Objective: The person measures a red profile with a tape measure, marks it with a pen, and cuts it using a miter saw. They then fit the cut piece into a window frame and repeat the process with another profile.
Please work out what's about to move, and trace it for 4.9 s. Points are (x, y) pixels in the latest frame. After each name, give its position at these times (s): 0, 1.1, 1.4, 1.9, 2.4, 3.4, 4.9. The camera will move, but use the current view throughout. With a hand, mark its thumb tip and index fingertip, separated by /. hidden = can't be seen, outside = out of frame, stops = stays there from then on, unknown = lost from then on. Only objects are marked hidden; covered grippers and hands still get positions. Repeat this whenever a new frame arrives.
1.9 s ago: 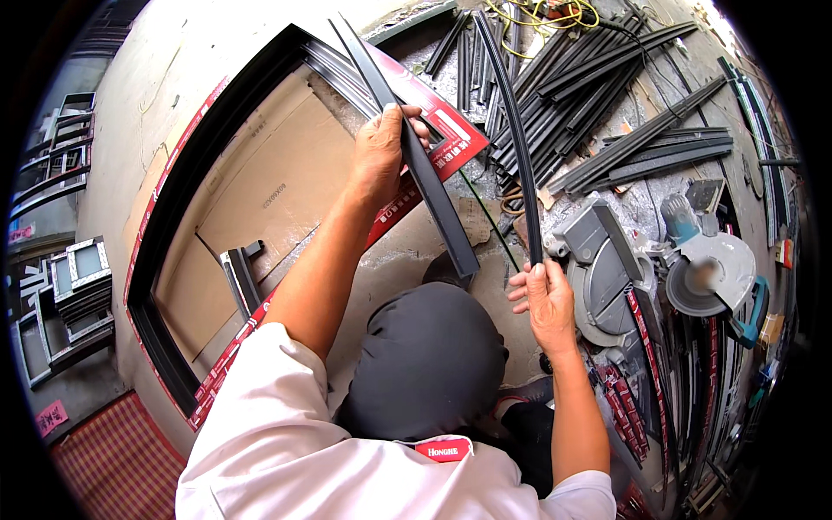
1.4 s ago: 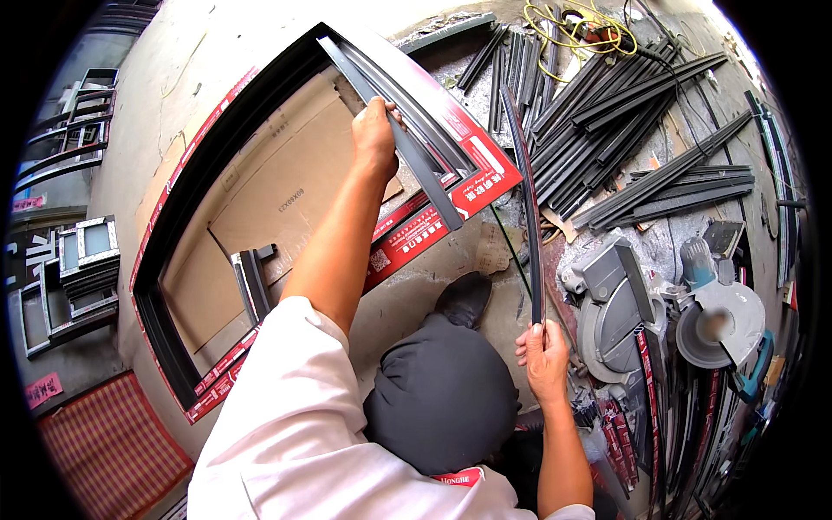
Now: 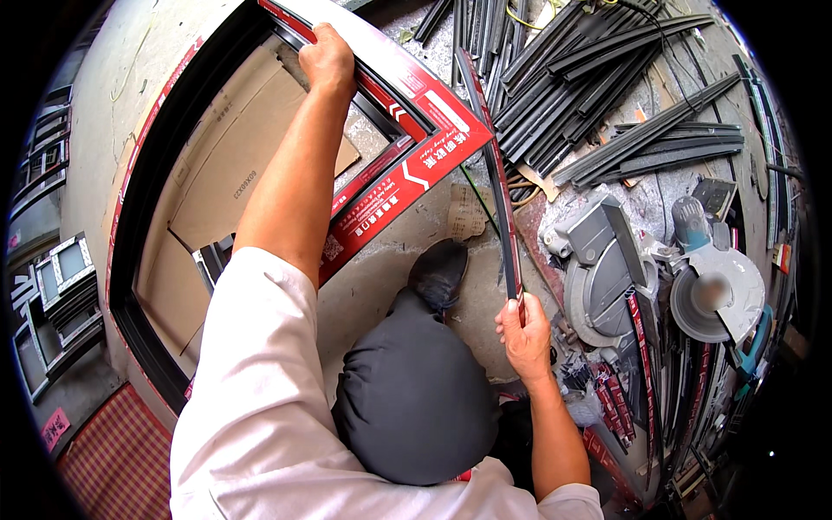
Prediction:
red and black profile strip: (354, 73) (350, 67) (351, 70) (344, 67) (345, 68) (340, 71) (331, 78)
red and black profile strip: (498, 175) (499, 172) (503, 172) (503, 172) (502, 171) (498, 174) (464, 224)
left hand: (319, 24)/(335, 39) (321, 25)/(341, 47) (323, 27)/(347, 44) (314, 32)/(337, 46) (311, 34)/(339, 49) (316, 34)/(336, 58) (304, 36)/(322, 55)

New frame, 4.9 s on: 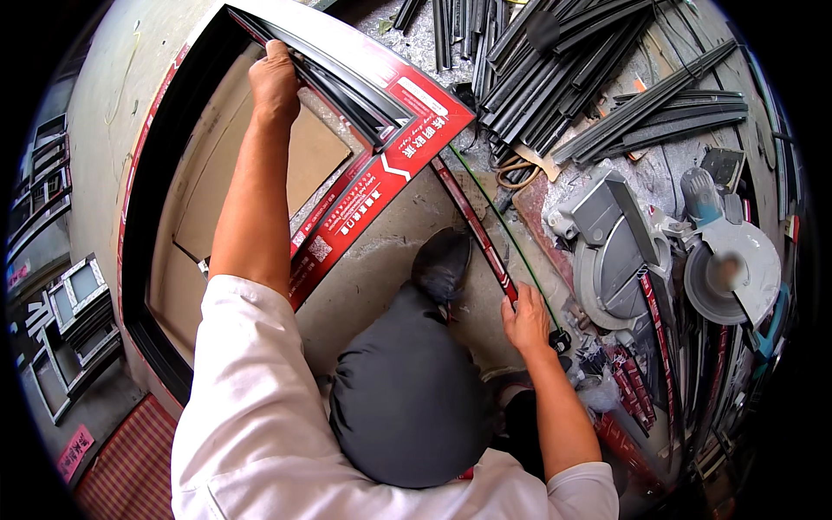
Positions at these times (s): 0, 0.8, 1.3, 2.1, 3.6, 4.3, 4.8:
red and black profile strip: (309, 78) (606, 151) (580, 237) (588, 183) stops
miter saw with teal handle: (731, 270) (731, 270) (731, 270) (731, 270) hidden hidden (704, 326)
left hand: (276, 41)/(297, 56) (586, 60)/(562, 89) (576, 236)/(557, 208) (593, 187)/(571, 164) (603, 192)/(574, 165) stops
right hand: (506, 298)/(518, 283) (629, 292)/(626, 270) (622, 321)/(611, 313) (651, 340)/(648, 338) unknown

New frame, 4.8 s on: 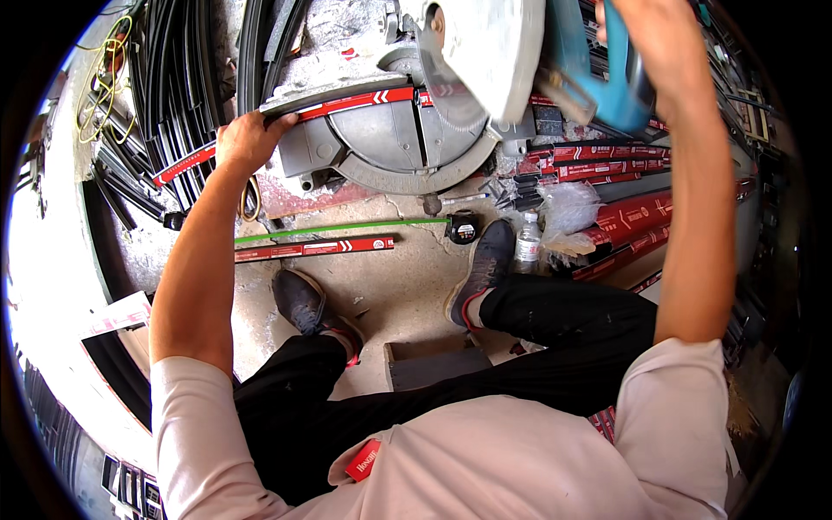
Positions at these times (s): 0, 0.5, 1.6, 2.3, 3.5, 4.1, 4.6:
miter saw with teal handle: (501, 55) (475, 105) (471, 104) (478, 94) (477, 93) (475, 98) (474, 101)
right hand: outside (570, 127)/(603, 99) (570, 130)/(606, 98) (590, 98)/(616, 63) (590, 97)/(616, 65) (581, 109)/(612, 79) (579, 113)/(612, 83)

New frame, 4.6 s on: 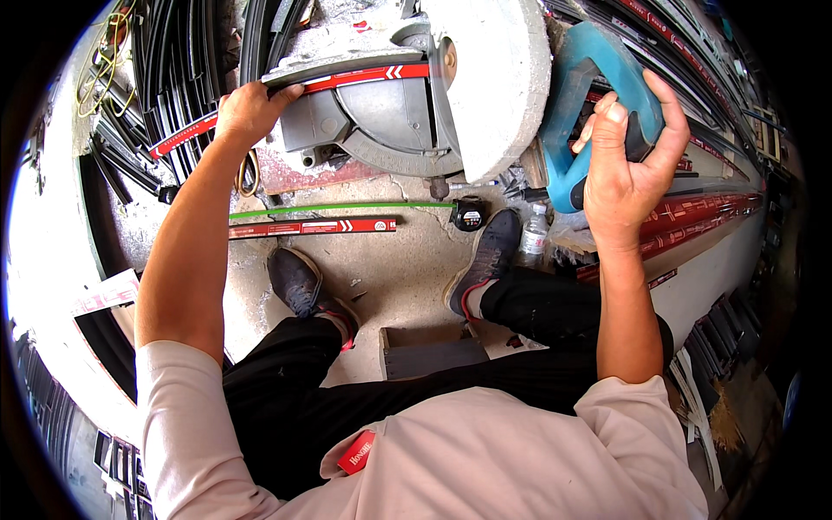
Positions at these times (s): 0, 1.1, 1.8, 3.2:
miter saw with teal handle: (494, 81) (488, 85) (485, 87) (524, 27)
right hand: (605, 105)/(641, 78) (590, 123)/(630, 95) (578, 136)/(618, 112) unknown

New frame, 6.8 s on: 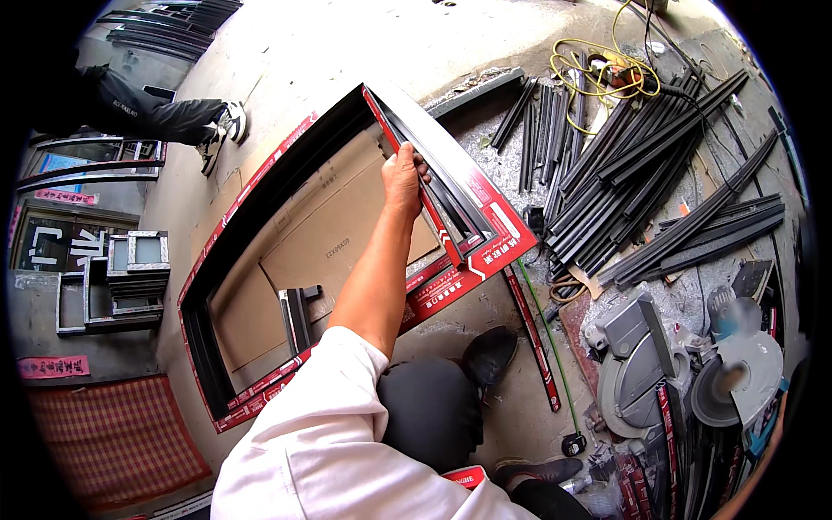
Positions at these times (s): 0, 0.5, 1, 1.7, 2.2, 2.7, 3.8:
left hand: (408, 141)/(414, 154) (401, 138)/(406, 150) (405, 133)/(414, 142) (398, 131)/(416, 144) stops

